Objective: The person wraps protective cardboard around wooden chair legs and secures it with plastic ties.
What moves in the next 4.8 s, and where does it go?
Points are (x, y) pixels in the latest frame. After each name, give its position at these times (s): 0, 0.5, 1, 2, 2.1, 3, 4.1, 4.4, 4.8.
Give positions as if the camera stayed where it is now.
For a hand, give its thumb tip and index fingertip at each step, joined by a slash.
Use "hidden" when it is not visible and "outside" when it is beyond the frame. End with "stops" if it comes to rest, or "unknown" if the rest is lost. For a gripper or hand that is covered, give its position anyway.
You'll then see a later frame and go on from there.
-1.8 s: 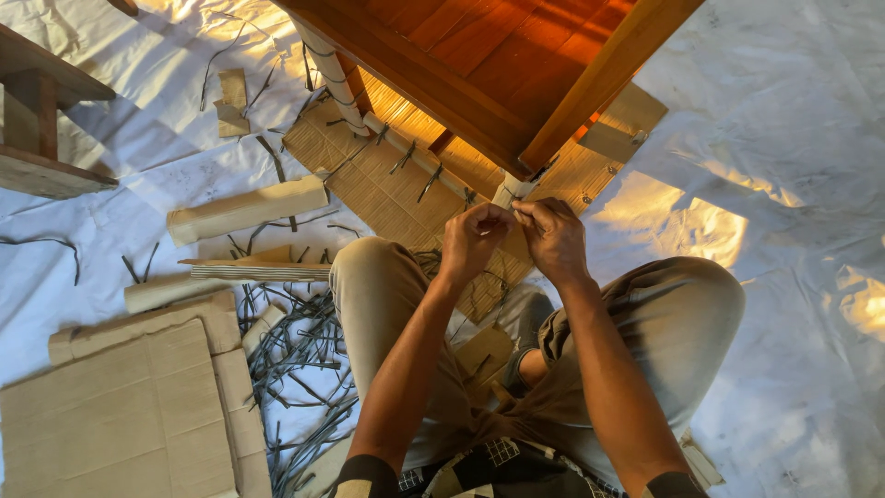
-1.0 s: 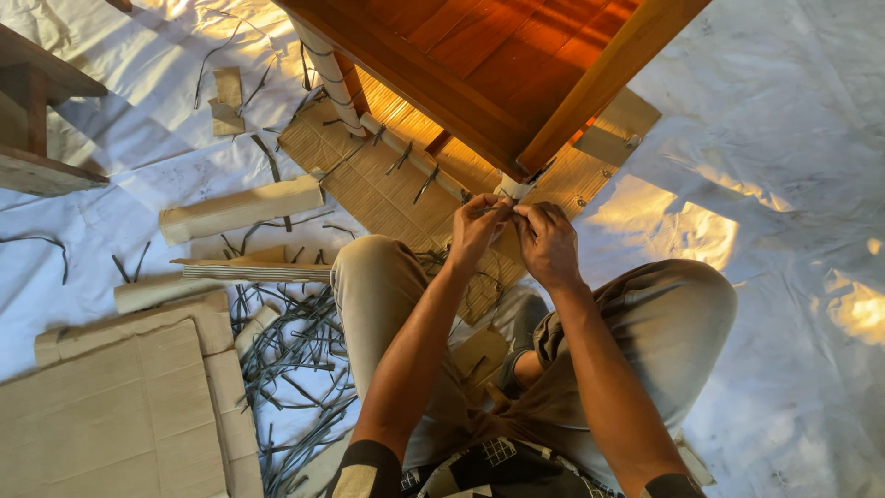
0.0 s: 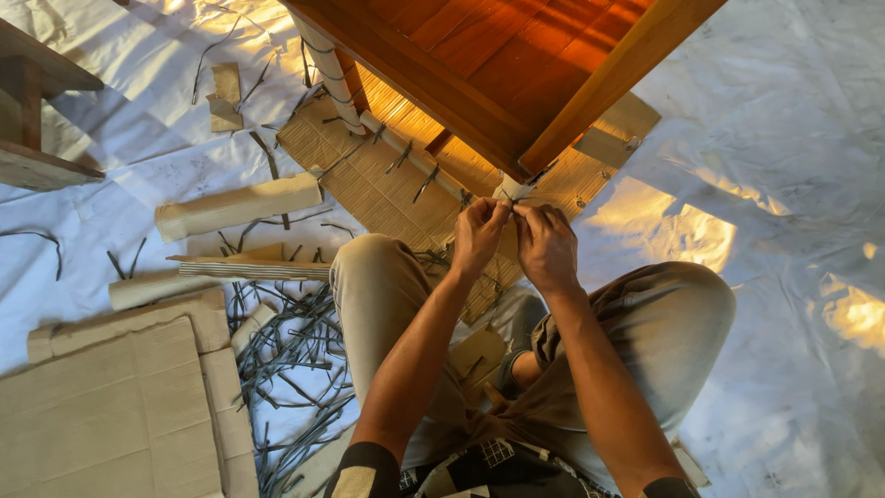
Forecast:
dark plastic tie: hidden hidden hidden hidden hidden (472, 229) (484, 259) (506, 245) (500, 241)
left hand: (508, 204)/(509, 214) (508, 224)/(510, 208) (500, 210)/(497, 206) (511, 215)/(508, 212) (510, 216)/(507, 212) (473, 237)/(473, 234) (468, 256)/(475, 245) (476, 251)/(472, 253) (497, 252)/(494, 251)
right hand: (520, 214)/(514, 208) (517, 214)/(513, 210) (522, 210)/(524, 208) (537, 201)/(535, 209) (540, 201)/(538, 207) (506, 252)/(509, 259) (494, 263)/(491, 265) (534, 252)/(530, 250) (511, 251)/(506, 236)

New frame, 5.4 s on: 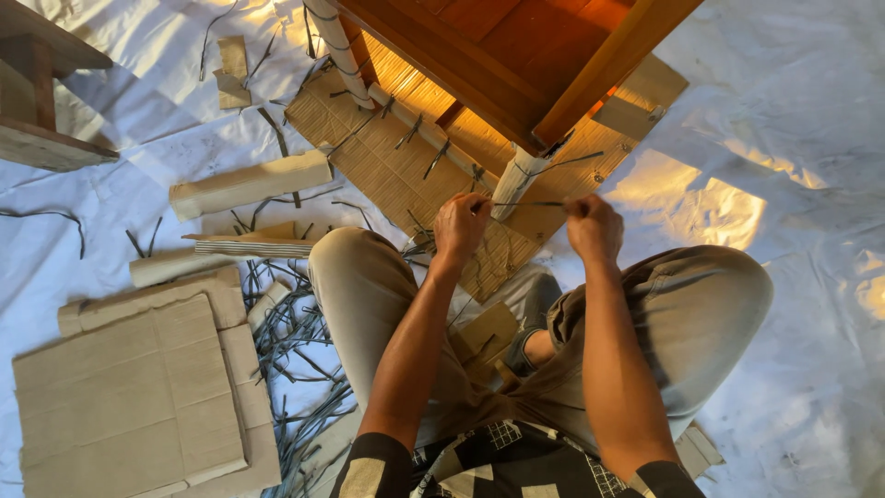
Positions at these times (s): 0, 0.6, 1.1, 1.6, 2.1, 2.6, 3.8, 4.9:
dark plastic tie: (528, 203) (567, 196) (547, 172) (511, 176) (510, 188) (513, 199) stops
left hand: (491, 209)/(491, 207) (496, 176)/(497, 149) (500, 167)/(506, 163) (497, 180)/(493, 179) (506, 197)/(505, 192) (516, 198)/(511, 202) (510, 221)/(512, 210) (513, 199)/(516, 205)
right hand: (556, 206)/(564, 210) (580, 163)/(575, 167) (537, 172)/(532, 168) (545, 178)/(545, 183) (520, 201)/(520, 198) (513, 216)/(513, 219) (525, 217)/(515, 205) (522, 207)/(522, 204)

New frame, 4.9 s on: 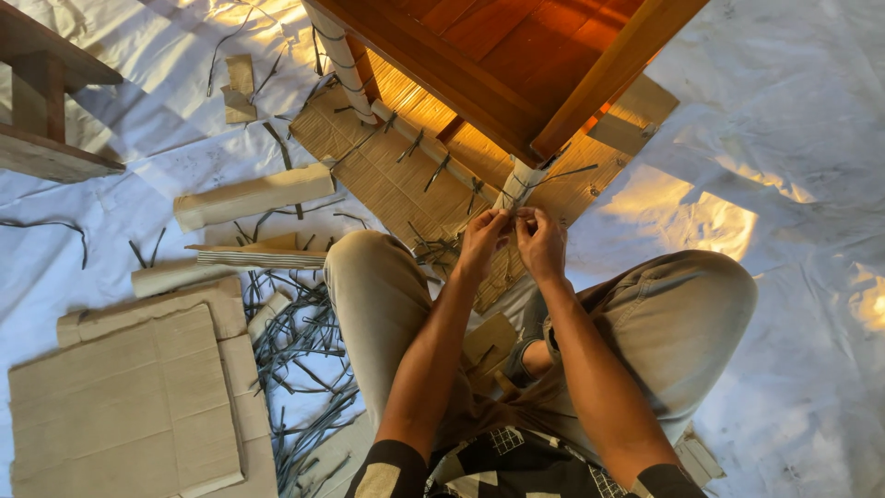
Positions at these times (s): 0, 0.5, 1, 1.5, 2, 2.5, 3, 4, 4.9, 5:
dark plastic tie: (512, 210) (508, 209) (510, 213) (511, 200) (508, 196) (508, 198) (514, 192) (509, 201) stops
left hand: (509, 210)/(511, 216) (502, 224)/(509, 215) (503, 220)/(500, 223) (487, 207)/(483, 212) (488, 194)/(484, 200) (485, 192)/(482, 197) (495, 216)/(491, 219) (507, 202)/(502, 202) stops
right hand: (517, 218)/(518, 215) (516, 221)/(511, 217) (524, 222)/(522, 216) (538, 207)/(542, 204) (532, 213)/(529, 209) (527, 218)/(517, 218) (530, 201)/(534, 203) (511, 211)/(508, 210) (511, 209)/(509, 204) (510, 208)/(509, 203)

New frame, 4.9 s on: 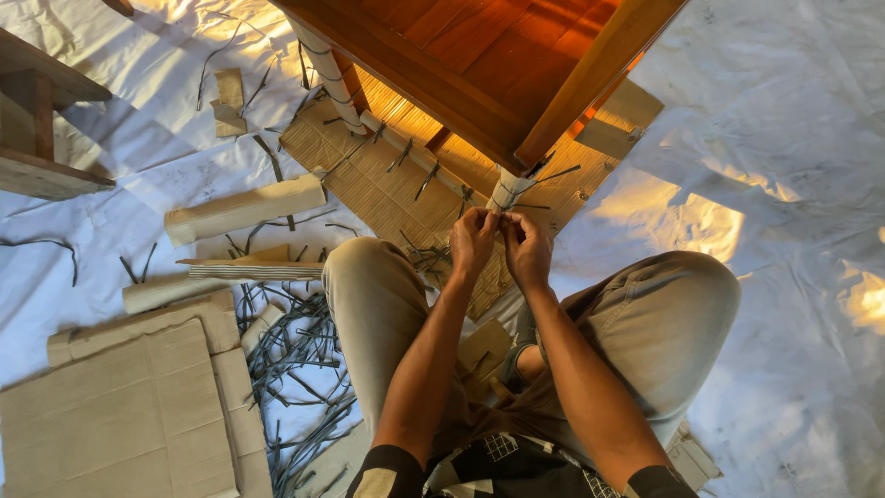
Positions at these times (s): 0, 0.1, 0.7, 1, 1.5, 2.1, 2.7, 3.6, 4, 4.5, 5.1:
dark plastic tie: hidden hidden hidden hidden hidden hidden (459, 226) (472, 264) (474, 262) (499, 257) (521, 199)
left hand: (495, 214)/(496, 216) (495, 215)/(496, 216) (496, 221)/(499, 212) (491, 211)/(492, 207) (493, 204)/(493, 198) (497, 207)/(497, 202) (451, 235)/(453, 233) (457, 271)/(461, 271) (473, 266)/(468, 264) (484, 266)/(481, 258) (475, 189)/(487, 168)
right hand: (503, 222)/(501, 216) (502, 220)/(501, 215) (506, 223)/(502, 217) (507, 225)/(509, 224) (498, 227)/(507, 229) (498, 233)/(504, 233) (482, 283)/(479, 278) (483, 277)/(479, 270) (476, 253)/(478, 258) (524, 243)/(526, 244) (518, 182)/(518, 180)

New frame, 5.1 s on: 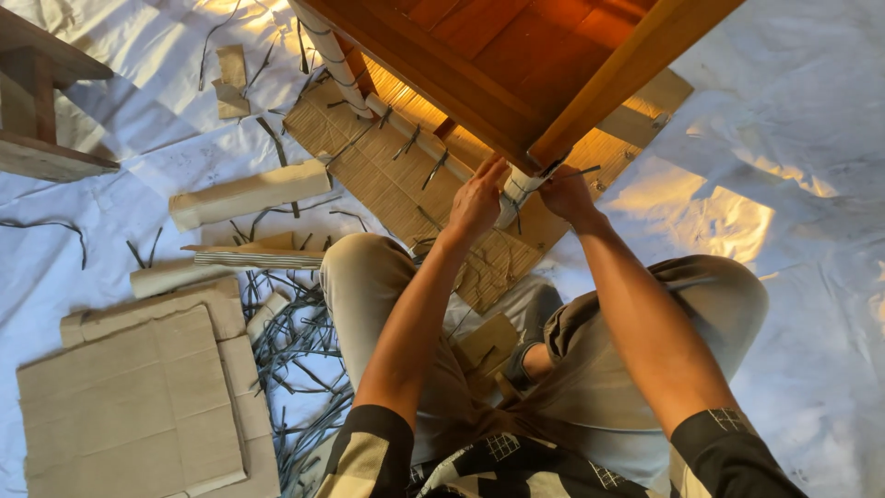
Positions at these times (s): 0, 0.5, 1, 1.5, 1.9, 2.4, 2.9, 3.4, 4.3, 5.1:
dark plastic tie: (541, 194) (535, 195) (529, 196) (503, 199) (504, 216) (501, 224) (497, 230) (499, 237) (506, 229) (500, 223)
left hand: (494, 187)/(507, 165) (496, 193)/(505, 166) (496, 194)/(505, 181) (485, 204)/(486, 199) (492, 212)/(491, 209) (491, 221)/(489, 221) (500, 225)/(498, 224) (502, 230)/(499, 229) (509, 238)/(508, 233) (498, 229)/(497, 227)
right hand: (539, 176)/(538, 174) (533, 181)/(537, 187) (532, 182)/(538, 190) (535, 185)/(538, 188) (526, 209)/(528, 210) (512, 232)/(513, 231) (499, 238)/(497, 242) (505, 242)/(507, 240) (507, 222)/(508, 220) (513, 235)/(499, 217)

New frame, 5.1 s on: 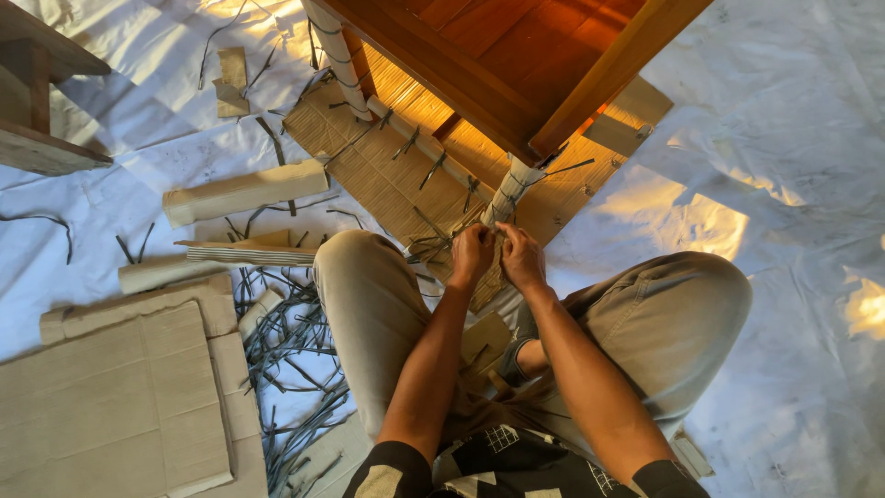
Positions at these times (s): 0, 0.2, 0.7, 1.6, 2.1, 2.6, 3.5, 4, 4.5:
dark plastic tie: (495, 230) (493, 229) (495, 225) (494, 224) (495, 224) (497, 223) (499, 209) (501, 227) (501, 232)
left hand: (492, 236)/(492, 234) (490, 229)/(486, 234) (483, 215)/(492, 223) (494, 227)/(493, 220) (495, 233)/(493, 218) (491, 229)/(491, 225) (475, 213)/(474, 212) (493, 229)/(491, 225) (501, 237)/(498, 232)
right hand: (508, 242)/(494, 224) (507, 240)/(495, 227) (501, 232)/(497, 231) (500, 229)/(497, 227) (500, 231)/(498, 226) (507, 230)/(507, 223) (527, 223)/(533, 222) (516, 235)/(518, 235) (502, 242)/(501, 236)

